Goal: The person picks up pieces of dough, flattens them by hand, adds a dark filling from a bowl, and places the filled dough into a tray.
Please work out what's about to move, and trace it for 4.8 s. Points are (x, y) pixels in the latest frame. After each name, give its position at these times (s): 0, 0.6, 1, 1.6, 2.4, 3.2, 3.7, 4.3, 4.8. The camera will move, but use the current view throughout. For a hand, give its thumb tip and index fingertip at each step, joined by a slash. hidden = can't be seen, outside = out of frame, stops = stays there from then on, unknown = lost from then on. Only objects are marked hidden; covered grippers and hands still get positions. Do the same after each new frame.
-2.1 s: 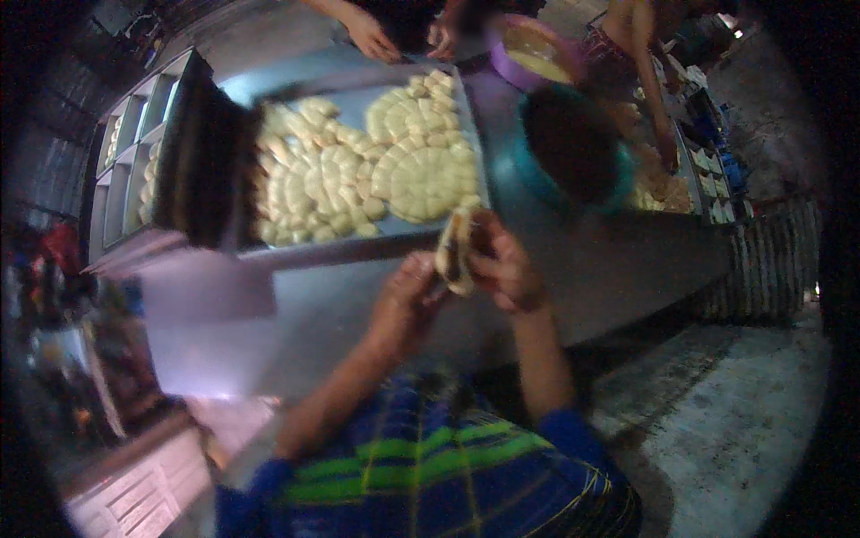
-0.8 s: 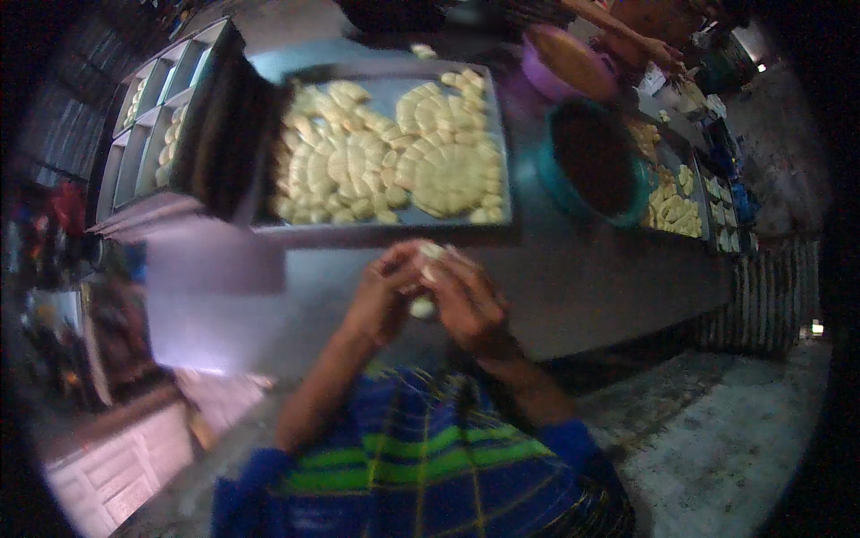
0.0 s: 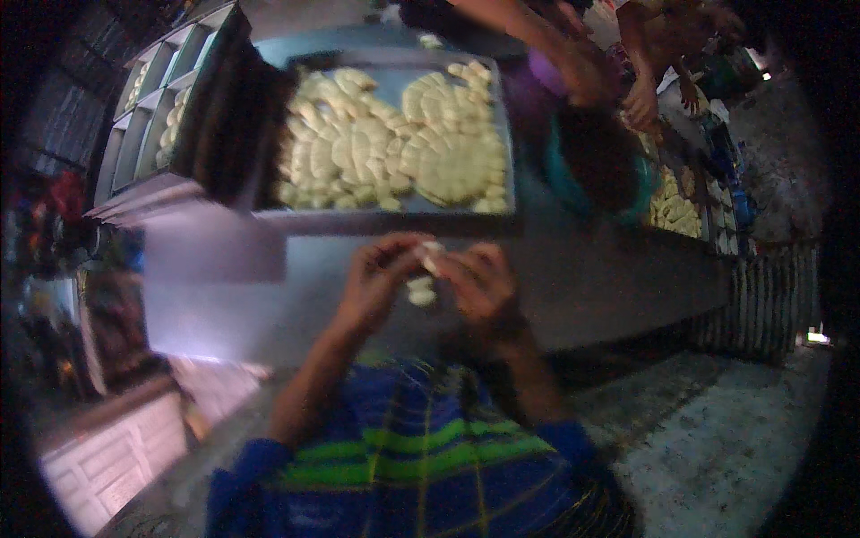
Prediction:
dough piece: (431, 254) (438, 265) (436, 270) (439, 280) stops
dough piece: (482, 206) (482, 206) (482, 206) (482, 206) (489, 195) (563, 179) (605, 171) (593, 190) (551, 217)
left hand: (420, 253)/(427, 243) (432, 267)/(431, 253) (435, 274)/(424, 220) (358, 259)/(352, 234) (365, 253)/(360, 234) (533, 275)/(533, 247) (421, 261)/(424, 264) (389, 263)/(391, 265) (437, 266)/(445, 268)
right hand: (445, 274)/(438, 252) (444, 266)/(448, 259) (455, 272)/(452, 252) (458, 288)/(448, 275) (482, 183)/(487, 178) (453, 303)/(447, 269) (598, 182)/(597, 160) (592, 195)/(579, 184) (552, 229)/(543, 199)

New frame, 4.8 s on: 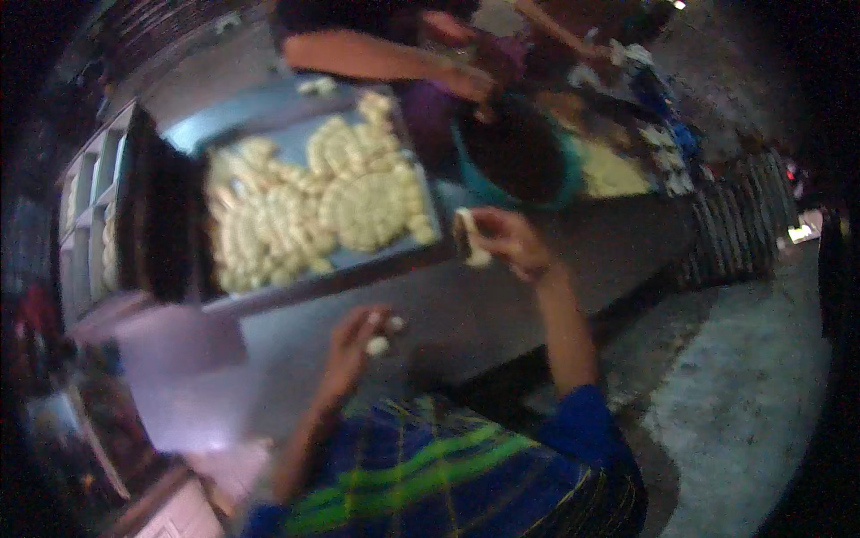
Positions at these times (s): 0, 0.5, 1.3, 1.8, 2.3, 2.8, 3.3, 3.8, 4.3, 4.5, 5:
dough piece: (470, 238) (394, 284) (375, 328) (355, 308) (352, 304) (367, 324) (383, 332) (396, 338) stops
dough piece: (422, 234) (422, 234) (422, 234) (422, 234) (422, 234) (422, 234) (422, 234) (422, 234) (420, 224) (418, 221) (383, 282)
left hand: (375, 316)/(386, 314) (372, 310)/(385, 293) (357, 314)/(364, 308) (350, 311)/(352, 295) (346, 305)/(350, 292) (363, 324)/(367, 319) (389, 339)/(373, 294) (305, 330)/(295, 302) (297, 338)/(289, 315) (283, 341)/(275, 320) (339, 289)/(348, 276)
right hand: (479, 247)/(462, 218) (414, 296)/(412, 247) (399, 322)/(383, 311) (370, 321)/(365, 300) (368, 332)/(362, 309) (372, 319)/(375, 305) (399, 325)/(397, 313) (411, 343)/(403, 336) (430, 227)/(434, 224) (426, 228)/(431, 224) (407, 274)/(392, 258)

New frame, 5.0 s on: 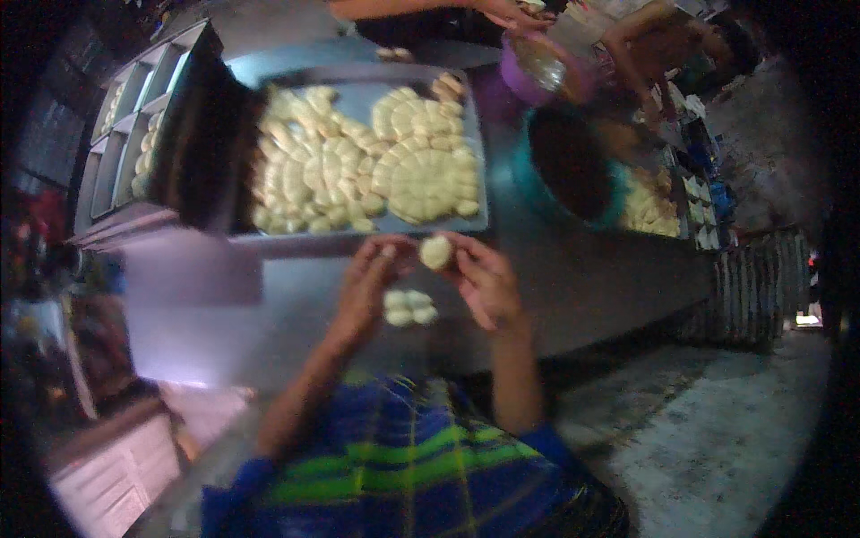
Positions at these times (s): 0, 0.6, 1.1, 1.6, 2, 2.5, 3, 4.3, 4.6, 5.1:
dough piece: (435, 252) (475, 314) (580, 179) (570, 199) (493, 233) (426, 262) (420, 290) (417, 286) (423, 288) (431, 309)
left hand: (385, 249)/(396, 240) (496, 318)/(491, 286) (387, 283)/(390, 279) (363, 295)/(366, 293) (428, 269)/(449, 270) (402, 256)/(415, 252) (410, 292)/(413, 279) (408, 284)/(413, 276) (420, 291)/(422, 288) (435, 315)/(431, 269)
right hand: (456, 251)/(444, 232) (463, 302)/(450, 277) (573, 190)/(566, 176) (567, 201)/(556, 196) (500, 241)/(494, 199) (446, 279)/(441, 254) (440, 293)/(431, 269) (418, 296)/(423, 268) (427, 289)/(429, 284) (448, 311)/(445, 286)

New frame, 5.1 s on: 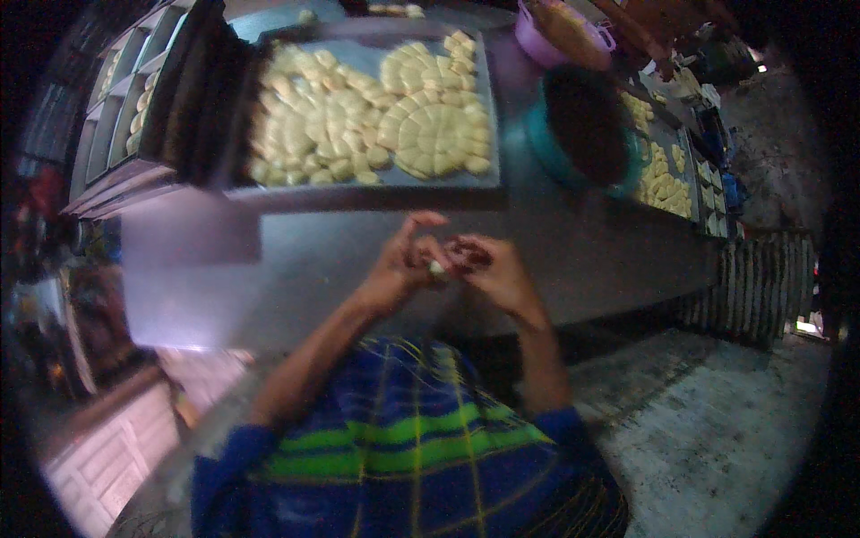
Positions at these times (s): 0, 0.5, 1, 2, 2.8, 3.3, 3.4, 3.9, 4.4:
dough piece: (367, 178) (367, 178) (377, 174) (606, 202) (585, 164) (490, 197) (474, 204) (437, 209) (421, 233)
left hand: (441, 273)/(439, 225) (326, 225)/(316, 203) (308, 225)/(301, 211) (414, 190)/(428, 191) (326, 224)/(332, 222) (450, 208)/(470, 215) (439, 206)/(460, 217) (434, 219)/(428, 208) (410, 214)/(419, 215)
right hand: (455, 270)/(453, 244) (447, 243)/(441, 232) (378, 169)/(385, 158) (606, 211)/(601, 191) (581, 166)/(570, 155) (497, 211)/(506, 160) (488, 215)/(498, 166) (457, 241)/(448, 220) (436, 250)/(432, 218)

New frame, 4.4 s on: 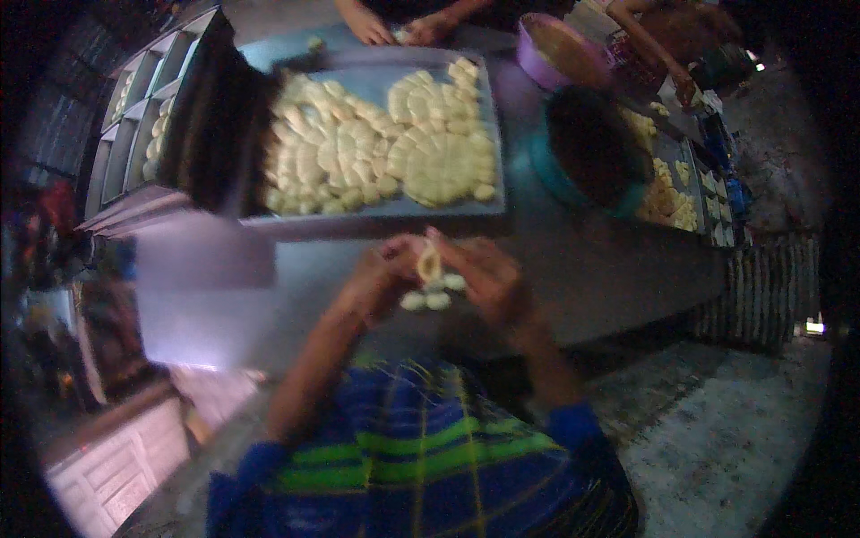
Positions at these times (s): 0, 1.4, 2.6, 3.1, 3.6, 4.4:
dough piece: (429, 262) (454, 278) (458, 296) stops
dough piece: (484, 192) (484, 192) (486, 191) (467, 217) (496, 296) (588, 189)
left hand: (418, 244)/(428, 244) (443, 278)/(443, 264) (364, 259)/(359, 234) (409, 249)/(406, 229) (517, 311)/(516, 273) (389, 267)/(392, 265)
right hand: (443, 279)/(439, 249) (457, 274)/(459, 266) (490, 194)/(487, 187) (472, 223)/(471, 211) (466, 281)/(463, 258) (584, 190)/(578, 187)

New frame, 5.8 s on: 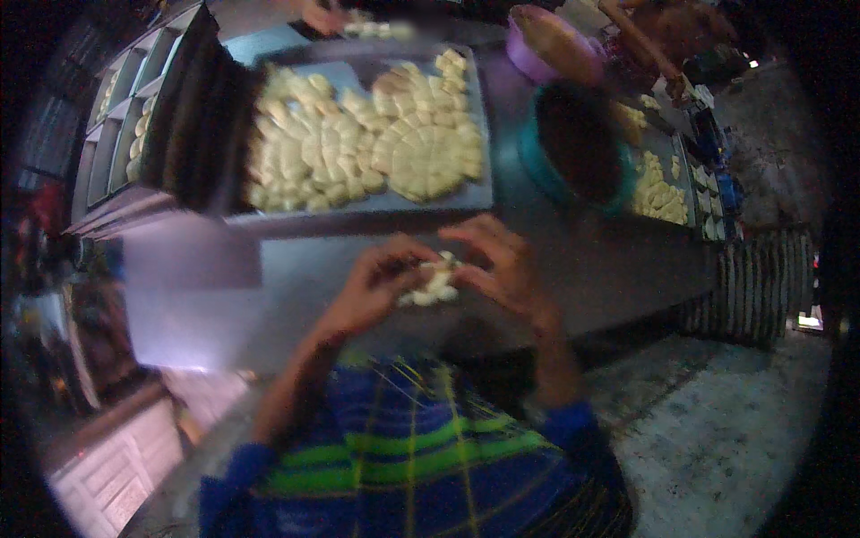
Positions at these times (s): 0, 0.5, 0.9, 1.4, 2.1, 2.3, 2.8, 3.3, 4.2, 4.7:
dough piece: (438, 272) (418, 251) (417, 245) (433, 267) (445, 288) (471, 271) (466, 272) stops
dough piece: (372, 180) (372, 180) (372, 180) (372, 180) (372, 180) (372, 180) (372, 180) (377, 176) (528, 226) (573, 180)
left hand: (426, 266)/(429, 257) (404, 246)/(415, 240) (418, 255)/(420, 233) (421, 271)/(426, 264) (442, 303)/(454, 252) (416, 259)/(413, 223) (325, 215)/(324, 210) (317, 221)/(316, 216) (446, 255)/(463, 251) (366, 263)/(373, 260)
right hand: (458, 271)/(452, 247) (418, 275)/(419, 245) (432, 262)/(434, 244) (432, 271)/(438, 249) (466, 284)/(464, 265) (479, 280)/(478, 266) (420, 213)/(410, 202) (384, 186)/(384, 176) (530, 238)/(527, 213) (570, 184)/(561, 177)

